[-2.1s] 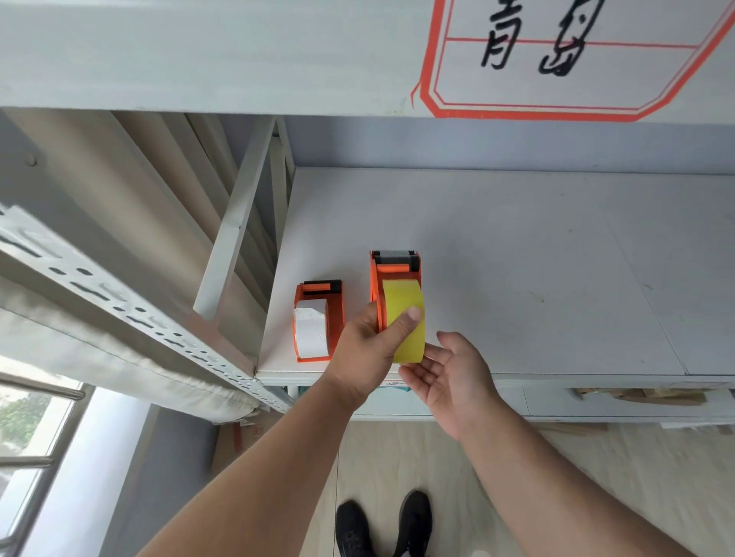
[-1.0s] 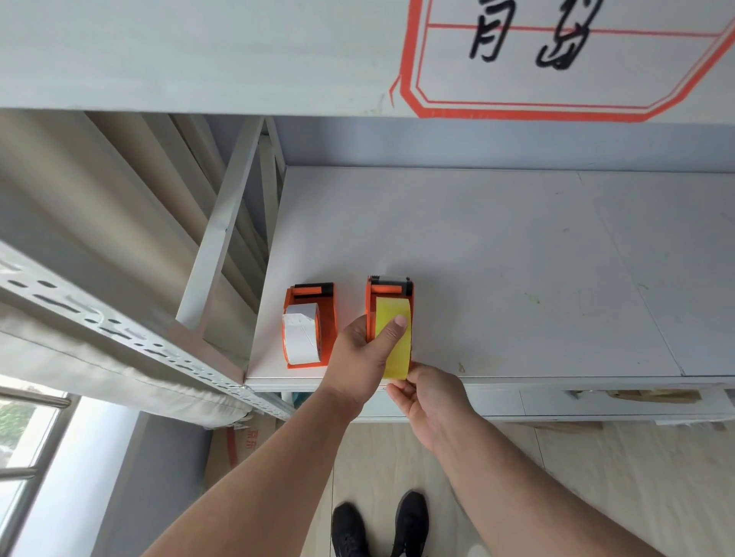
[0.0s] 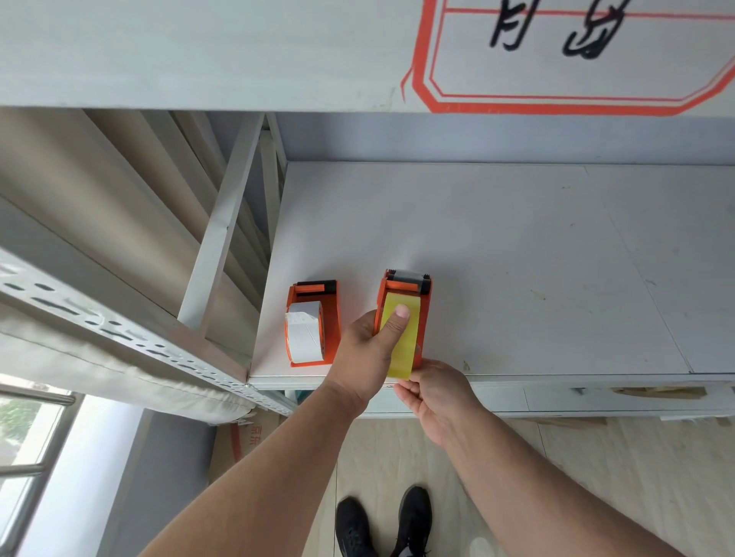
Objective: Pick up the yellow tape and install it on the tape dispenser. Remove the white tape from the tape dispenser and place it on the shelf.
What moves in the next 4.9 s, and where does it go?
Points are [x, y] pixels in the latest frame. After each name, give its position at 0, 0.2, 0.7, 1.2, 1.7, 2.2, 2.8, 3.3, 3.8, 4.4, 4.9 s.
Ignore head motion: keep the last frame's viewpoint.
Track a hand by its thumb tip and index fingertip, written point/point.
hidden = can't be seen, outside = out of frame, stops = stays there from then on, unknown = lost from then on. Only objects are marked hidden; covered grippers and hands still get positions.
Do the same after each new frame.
white tape roll: [304, 332] [304, 332] [304, 332] [304, 332] [304, 332] [304, 332] [304, 332] [306, 336] [308, 336] [332, 322] [330, 326]
left hand: [403, 305]/[413, 320] [405, 318]/[412, 321] [403, 299]/[413, 312] [398, 309]/[409, 314] [401, 309]/[407, 318] [406, 323]/[391, 325] [290, 331]/[288, 330] [295, 333]/[310, 334] [290, 334]/[304, 349] [286, 325]/[306, 330] [286, 328]/[303, 330]
right hand: [403, 372]/[399, 359] [404, 372]/[400, 359] [404, 372]/[403, 356] [400, 368]/[398, 357] [411, 369]/[404, 360] [427, 366]/[417, 368] [326, 379]/[321, 366] [319, 345]/[311, 343] [318, 348]/[323, 337] [341, 331]/[334, 328] [338, 332]/[332, 334]

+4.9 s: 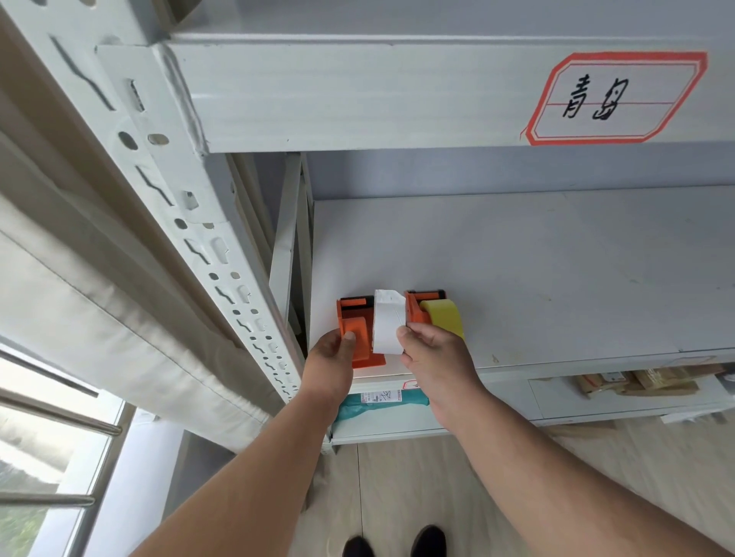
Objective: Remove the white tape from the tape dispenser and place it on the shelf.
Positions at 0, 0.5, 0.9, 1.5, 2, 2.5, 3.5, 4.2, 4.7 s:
white tape roll: [389, 322] [421, 309] outside outside outside hidden outside outside outside
left hand: [347, 330]/[359, 333] [413, 317]/[431, 324] [732, 399]/outside outside unknown
right hand: [397, 326]/[394, 326] [435, 325]/[423, 322] outside/[719, 414] outside unknown

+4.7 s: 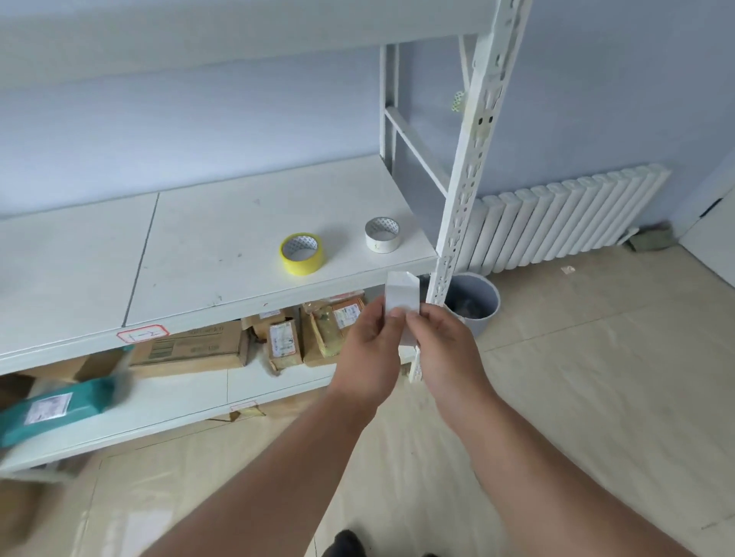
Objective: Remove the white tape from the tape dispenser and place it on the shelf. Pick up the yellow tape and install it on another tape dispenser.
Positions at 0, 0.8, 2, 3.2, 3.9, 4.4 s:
white tape roll: [402, 300] [343, 250] [318, 247] hidden hidden hidden
yellow tape roll: [302, 253] [302, 253] [254, 251] outside outside outside
left hand: [397, 309]/[416, 301] [308, 252]/[302, 248] [257, 253]/[257, 250] outside outside outside
right hand: [406, 310]/[397, 318] [354, 256]/[366, 267] [319, 263]/[320, 263] outside outside outside

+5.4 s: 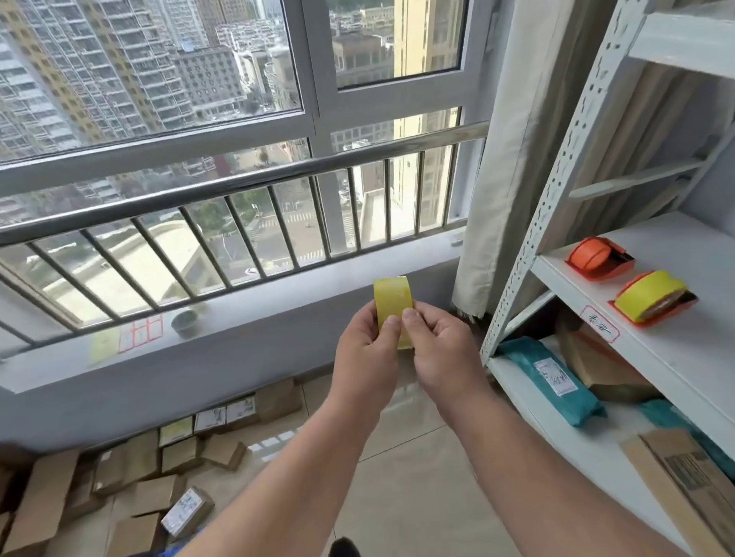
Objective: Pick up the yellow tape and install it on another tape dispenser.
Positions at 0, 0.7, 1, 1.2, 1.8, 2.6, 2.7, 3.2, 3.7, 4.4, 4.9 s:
yellow tape roll: [393, 308] [408, 225] [448, 208] [468, 200] [504, 216] [556, 226] [560, 225] [573, 234] [577, 216] [599, 237] [610, 251]
left hand: [396, 318]/[408, 304] [407, 234]/[420, 228] [446, 213]/[458, 209] [465, 206]/[478, 203] [494, 211]/[504, 210] [547, 224]/[568, 208] [563, 213]/[573, 208] [568, 208]/[576, 221] [593, 191]/[586, 223] [575, 228]/[579, 231] [590, 238]/[597, 249]
right hand: [408, 310]/[387, 304] [419, 228]/[401, 220] [453, 210]/[442, 206] [470, 205]/[460, 198] [515, 216]/[509, 212] [574, 225]/[564, 217] [563, 229]/[567, 211] [606, 237]/[598, 228] [582, 217]/[570, 214] [601, 236]/[591, 236] [618, 249]/[605, 251]

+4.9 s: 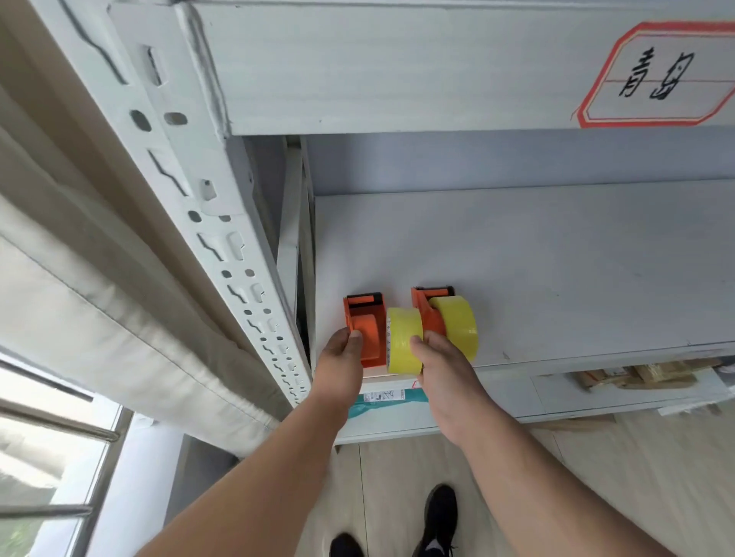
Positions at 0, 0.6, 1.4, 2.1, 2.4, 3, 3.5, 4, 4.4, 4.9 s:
orange tape dispenser: [366, 328] [371, 326] [369, 350] stops
yellow tape roll: [403, 340] [375, 335] [376, 350] [371, 351] stops
left hand: [352, 331]/[365, 330] [356, 331]/[379, 332] [366, 379]/[383, 348] [365, 371]/[374, 349] [365, 372]/[374, 352] [359, 371]/[371, 358] [359, 370]/[370, 355] [358, 373]/[369, 357] [357, 368]/[371, 352] [360, 368]/[374, 354]
right hand: [409, 334]/[396, 342] [387, 334]/[377, 337] [384, 361]/[380, 337] [384, 363]/[384, 333] [386, 370]/[379, 344] [383, 366]/[377, 347] [378, 354]/[375, 344] [380, 363]/[372, 350] [375, 346]/[377, 358] [395, 358]/[391, 362]

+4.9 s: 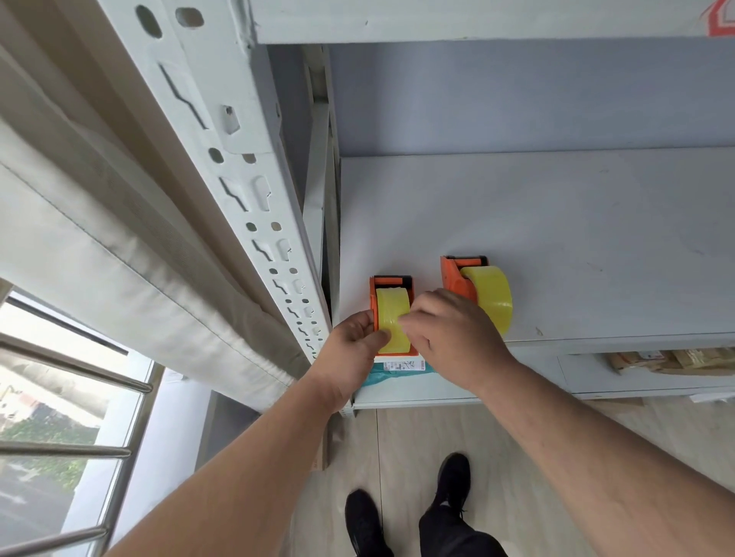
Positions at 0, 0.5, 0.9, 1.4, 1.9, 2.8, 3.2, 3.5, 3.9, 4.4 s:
orange tape dispenser: [393, 314] [392, 314] [392, 313] [392, 316] [395, 317] [392, 299] [399, 287] [399, 285] [404, 284] [410, 294]
yellow tape roll: [394, 319] [393, 319] [393, 319] [392, 326] [393, 329] [396, 326] [405, 319] [408, 320] [413, 322] [418, 334]
left hand: [386, 336]/[401, 323] [385, 334]/[399, 322] [383, 332]/[396, 319] [394, 316]/[397, 320] [392, 302]/[395, 313] [394, 329]/[392, 316] [407, 316]/[399, 308] [407, 308]/[399, 306] [412, 309]/[404, 306] [425, 323]/[409, 322]
right hand: [423, 328]/[418, 332] [412, 317]/[415, 323] [404, 332]/[400, 301] [406, 289]/[400, 295] [426, 268]/[425, 267] [433, 280]/[435, 276] [440, 267]/[438, 262] [439, 255]/[436, 254] [433, 270]/[437, 267] [427, 253]/[433, 253]

